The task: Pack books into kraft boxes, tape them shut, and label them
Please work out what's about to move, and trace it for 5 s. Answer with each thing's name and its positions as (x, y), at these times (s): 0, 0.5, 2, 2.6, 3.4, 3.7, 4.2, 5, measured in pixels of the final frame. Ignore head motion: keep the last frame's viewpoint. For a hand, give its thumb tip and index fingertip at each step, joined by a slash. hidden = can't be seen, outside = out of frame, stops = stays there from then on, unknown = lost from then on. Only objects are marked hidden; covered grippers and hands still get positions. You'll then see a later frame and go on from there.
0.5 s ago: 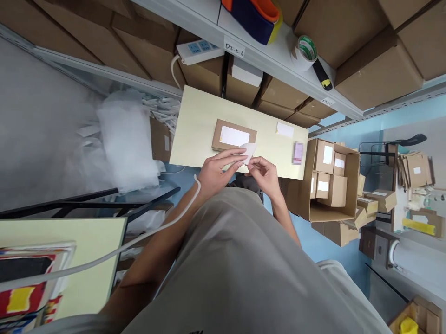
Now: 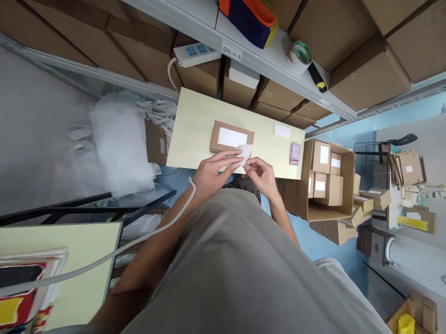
white adhesive label: (245, 154) (240, 157) (192, 127) (238, 147) (241, 161) (239, 159) (229, 155) (233, 139)
left hand: (242, 165)/(244, 160) (237, 163)/(236, 161) (185, 145)/(187, 145) (226, 157)/(223, 155) (234, 160)/(230, 158) (229, 158)/(227, 154) (218, 146)/(213, 140) (222, 130)/(219, 129)
right hand: (242, 166)/(243, 168) (234, 162)/(234, 165) (200, 122)/(200, 133) (242, 148)/(244, 148) (252, 155)/(254, 155) (251, 155)/(252, 157) (242, 155)/(245, 155) (246, 134)/(247, 140)

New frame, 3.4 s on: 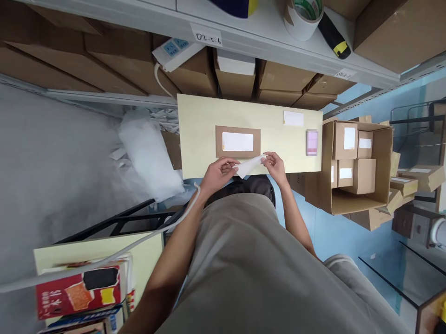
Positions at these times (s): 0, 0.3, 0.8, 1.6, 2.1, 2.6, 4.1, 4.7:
white adhesive label: (249, 166) (247, 165) (236, 161) (238, 141) stops
left hand: (241, 169)/(238, 165) (236, 168)/(234, 161) (222, 156)/(216, 148) (225, 133)/(222, 132) (226, 134)/(223, 134) (226, 134)/(223, 134) (228, 133)/(222, 134) (223, 135)/(223, 136)
right hand: (260, 158)/(264, 155) (260, 157)/(262, 158) (250, 159)/(255, 157) (251, 133)/(254, 138) (250, 135)/(254, 140) stops

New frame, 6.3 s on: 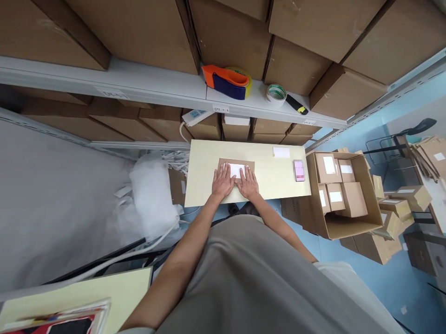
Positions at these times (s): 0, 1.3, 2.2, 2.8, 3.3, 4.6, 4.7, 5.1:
white adhesive label: (236, 171) (236, 171) hidden hidden (290, 187) hidden hidden hidden
small flat kraft box: (236, 172) (237, 172) (246, 178) (247, 181) (280, 197) (325, 224) (327, 223) (315, 212)
left hand: (234, 176)/(230, 165) (229, 188)/(226, 171) (233, 185)/(229, 175) (231, 180)/(228, 176) (275, 194)/(270, 188) (352, 226)/(346, 222) (351, 226)/(344, 222) unknown
right hand: (236, 181)/(240, 168) (248, 191)/(252, 175) (256, 184)/(258, 177) (260, 184)/(266, 179) (299, 208)/(301, 205) (350, 218)/(352, 214) (352, 218)/(354, 214) (345, 214)/(345, 212)

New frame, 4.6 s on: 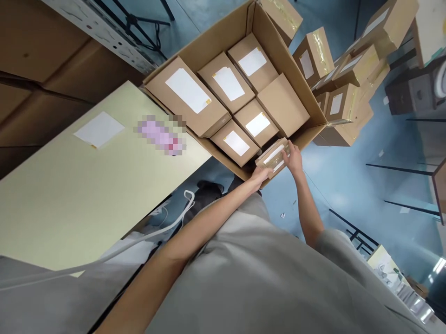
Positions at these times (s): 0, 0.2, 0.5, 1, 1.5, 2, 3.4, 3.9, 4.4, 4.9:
small flat kraft box: (273, 158) (277, 154) (262, 148) (262, 148) hidden hidden hidden hidden hidden hidden
right hand: (283, 149)/(287, 139) (286, 146)/(291, 136) (275, 148)/(278, 142) (252, 160)/(253, 152) (129, 289)/(131, 260) outside outside outside outside outside

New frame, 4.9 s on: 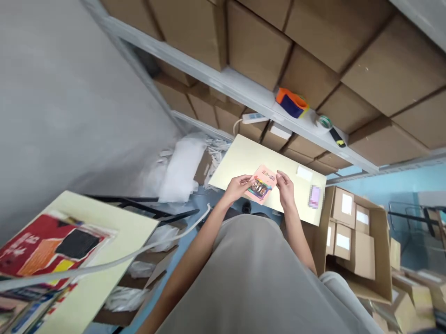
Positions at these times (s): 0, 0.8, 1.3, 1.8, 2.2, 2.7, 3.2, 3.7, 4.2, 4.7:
small salmon-pink book: (261, 184) (277, 169) (278, 181) (277, 172) (278, 180) (277, 171) (279, 178) (279, 170) (278, 176) (277, 177)
left hand: (256, 180)/(254, 178) (281, 177)/(278, 175) (275, 177)/(270, 179) (282, 183)/(283, 181) (274, 176)/(269, 177) (277, 179)/(274, 178) (276, 176)/(272, 176) (284, 182)/(284, 181) (274, 175)/(270, 172) (273, 177)/(271, 177)
right hand: (275, 175)/(274, 172) (276, 176)/(277, 172) (285, 179)/(281, 178) (282, 179)/(277, 177) (290, 180)/(281, 178) (282, 179)/(279, 177) (289, 180)/(282, 178) (283, 178)/(278, 176) (291, 177)/(284, 177) (292, 178)/(288, 173)

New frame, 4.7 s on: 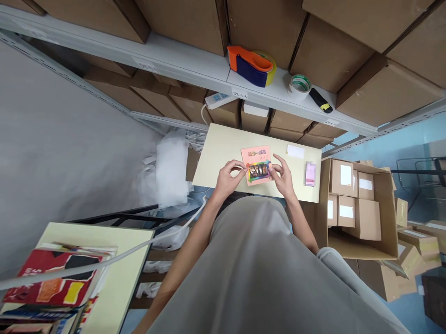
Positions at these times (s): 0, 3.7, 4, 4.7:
left hand: (246, 168)/(245, 169) (171, 194)/(169, 196) stops
right hand: (268, 166)/(266, 159) (145, 174)/(146, 174) unknown

